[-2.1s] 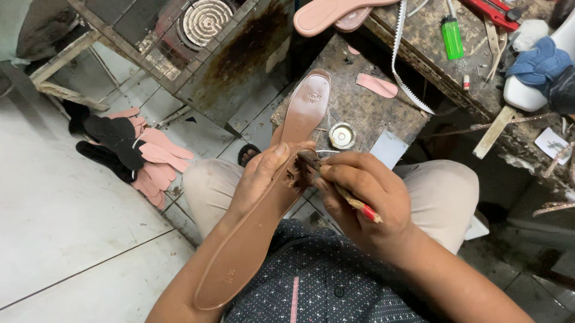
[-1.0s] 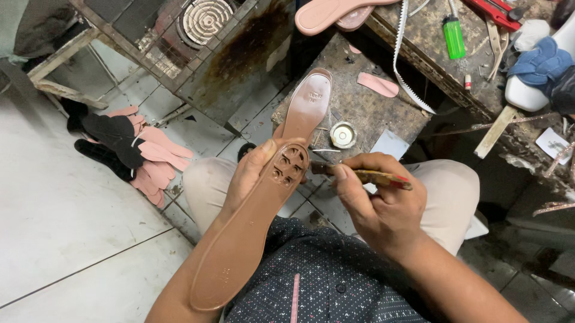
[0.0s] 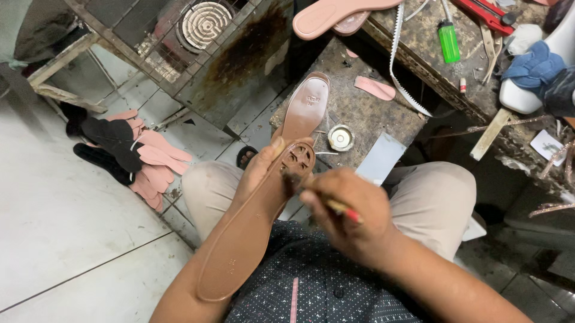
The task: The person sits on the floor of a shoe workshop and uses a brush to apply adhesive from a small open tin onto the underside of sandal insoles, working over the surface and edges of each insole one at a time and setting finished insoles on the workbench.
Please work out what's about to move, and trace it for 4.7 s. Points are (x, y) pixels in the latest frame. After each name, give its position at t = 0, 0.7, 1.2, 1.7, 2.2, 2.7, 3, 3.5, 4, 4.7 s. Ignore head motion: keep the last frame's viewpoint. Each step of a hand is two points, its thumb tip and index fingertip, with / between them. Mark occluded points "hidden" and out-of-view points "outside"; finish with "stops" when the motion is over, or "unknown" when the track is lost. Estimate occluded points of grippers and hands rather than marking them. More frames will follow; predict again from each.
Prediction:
brown sandal sole with heel holes: (253, 222) (276, 178) (260, 168) (253, 177) (272, 176) (293, 159) (299, 167) (302, 164) (302, 168) (306, 151)
glue brush with red-tipped handle: (323, 197) (293, 218) (365, 132) (361, 134) (391, 136) (323, 184) (316, 198) (317, 209) (311, 229) (332, 202)
left hand: (266, 147)/(291, 135) (242, 138)/(296, 132) (201, 158)/(274, 141) (206, 171)/(266, 150) (230, 165)/(285, 148) (256, 146)/(302, 129) (266, 154)/(308, 137) (271, 153)/(311, 129) (268, 158)/(308, 133) (275, 136)/(314, 117)
right hand: (302, 193)/(310, 182) (283, 216)/(288, 206) (349, 134)/(356, 129) (348, 136)/(355, 131) (388, 137)/(385, 133) (308, 195)/(308, 182) (305, 205)/(308, 192) (299, 208)/(302, 195) (296, 223)/(299, 210) (319, 204)/(316, 186)

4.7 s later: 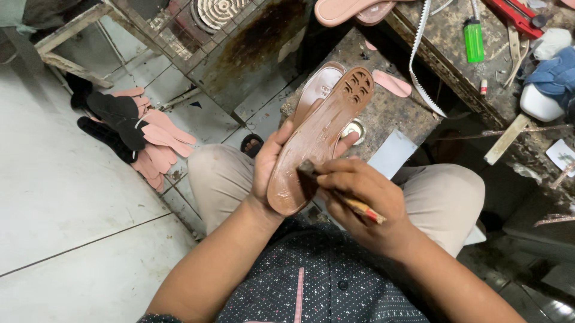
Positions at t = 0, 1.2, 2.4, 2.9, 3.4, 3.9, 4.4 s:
brown sandal sole with heel holes: (317, 141) (304, 133) (317, 148) (317, 164) (282, 138) (285, 178) (270, 185)
glue brush with red-tipped handle: (341, 194) (407, 162) (398, 167) (419, 154) (406, 159) (407, 147) (372, 128)
left hand: (287, 123)/(328, 107) (273, 118)/(306, 89) (300, 166)/(313, 114) (299, 158)/(322, 129) (231, 124)/(286, 103) (237, 139)/(300, 140) (237, 153)/(288, 150)
right hand: (327, 195)/(327, 177) (398, 163)/(400, 150) (398, 164)/(390, 160) (417, 151)/(416, 139) (402, 174)/(403, 145) (397, 151)/(395, 140) (357, 127)/(364, 121)

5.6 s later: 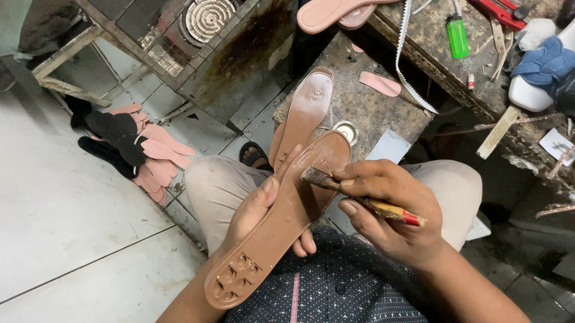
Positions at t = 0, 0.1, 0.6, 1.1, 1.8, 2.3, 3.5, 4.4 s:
glue brush with red-tipped handle: (363, 197) (357, 198) (354, 203) (356, 199) (350, 208) (331, 234) (349, 205) (343, 218)
left hand: (265, 180)/(298, 151) (268, 182)/(301, 152) (270, 186)/(301, 156) (271, 184)/(302, 158) (271, 180)/(302, 156) (272, 178)/(301, 156) (280, 182)/(307, 158) (280, 177)/(307, 155)
right hand: (345, 205)/(348, 185) (338, 204)/(342, 185) (338, 207)/(341, 187) (337, 197)/(343, 180) (333, 217)/(336, 191) (314, 239)/(313, 220) (334, 201)/(339, 183) (324, 219)/(327, 200)

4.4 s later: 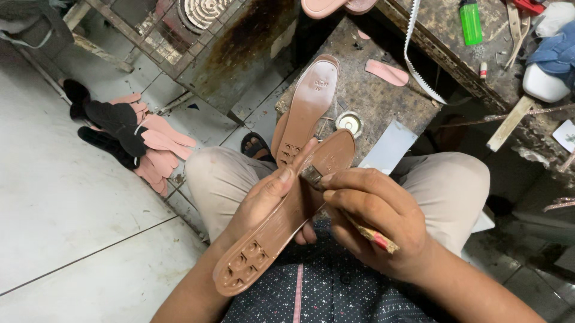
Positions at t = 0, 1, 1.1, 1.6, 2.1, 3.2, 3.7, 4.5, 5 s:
brown sandal sole with heel holes: (284, 215) (283, 205) (279, 191) (276, 190) (283, 214) (282, 207) (288, 223) (307, 156) (307, 149)
glue brush with red-tipped handle: (349, 212) (345, 203) (354, 213) (416, 186) (359, 196) (374, 146) stops
left hand: (283, 170)/(311, 147) (273, 163)/(318, 179) (265, 161)/(303, 171) (255, 161)/(295, 173) (272, 180)/(304, 153) (270, 173)/(303, 148) (292, 174)/(323, 157) (278, 145)/(299, 117) (275, 134)/(317, 117)
right hand: (329, 213)/(332, 194) (331, 198)/(333, 183) (342, 216)/(342, 200) (399, 190)/(400, 171) (340, 193)/(344, 177) (373, 139)/(395, 119) (315, 219)/(316, 164) (336, 195)/(306, 186) (347, 199)/(315, 181)

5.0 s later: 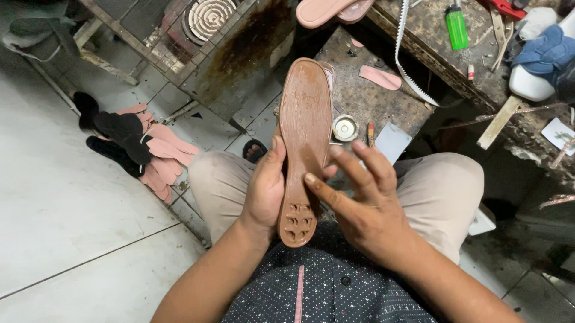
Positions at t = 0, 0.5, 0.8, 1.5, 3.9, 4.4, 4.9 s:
brown sandal sole with heel holes: (303, 149) (316, 121) (363, 110) (405, 140) hidden hidden hidden
left hand: (272, 135)/(312, 119) (281, 110)/(325, 90) (297, 111)/(352, 69) (314, 105)/(356, 62) unknown
right hand: (343, 198)/(311, 180) (338, 222)/(371, 159) (357, 203)/(412, 156) (413, 238)/(460, 197) (438, 199)/(436, 189) (405, 131)/(405, 127) (418, 128)/(423, 125)

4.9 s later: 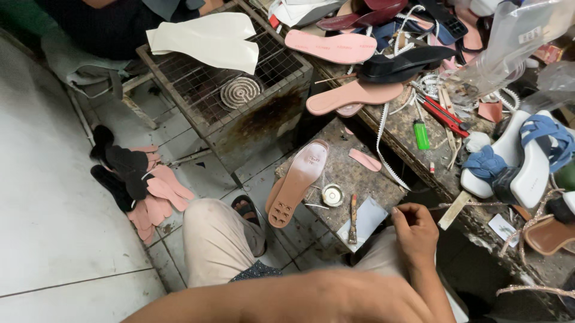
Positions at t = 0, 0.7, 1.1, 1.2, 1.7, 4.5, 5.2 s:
brown sandal sole with heel holes: (296, 184) (296, 184) (296, 181) (296, 181) (274, 177) (293, 177) (293, 177)
left hand: outside/(408, 312) (283, 235)/(271, 203) (278, 223)/(268, 198) (275, 223)/(266, 198) (230, 199)/(216, 173) unknown
right hand: (394, 206)/(398, 204) (389, 216)/(395, 216) (386, 218)/(397, 225) (386, 217)/(395, 223) (382, 220)/(389, 219) unknown

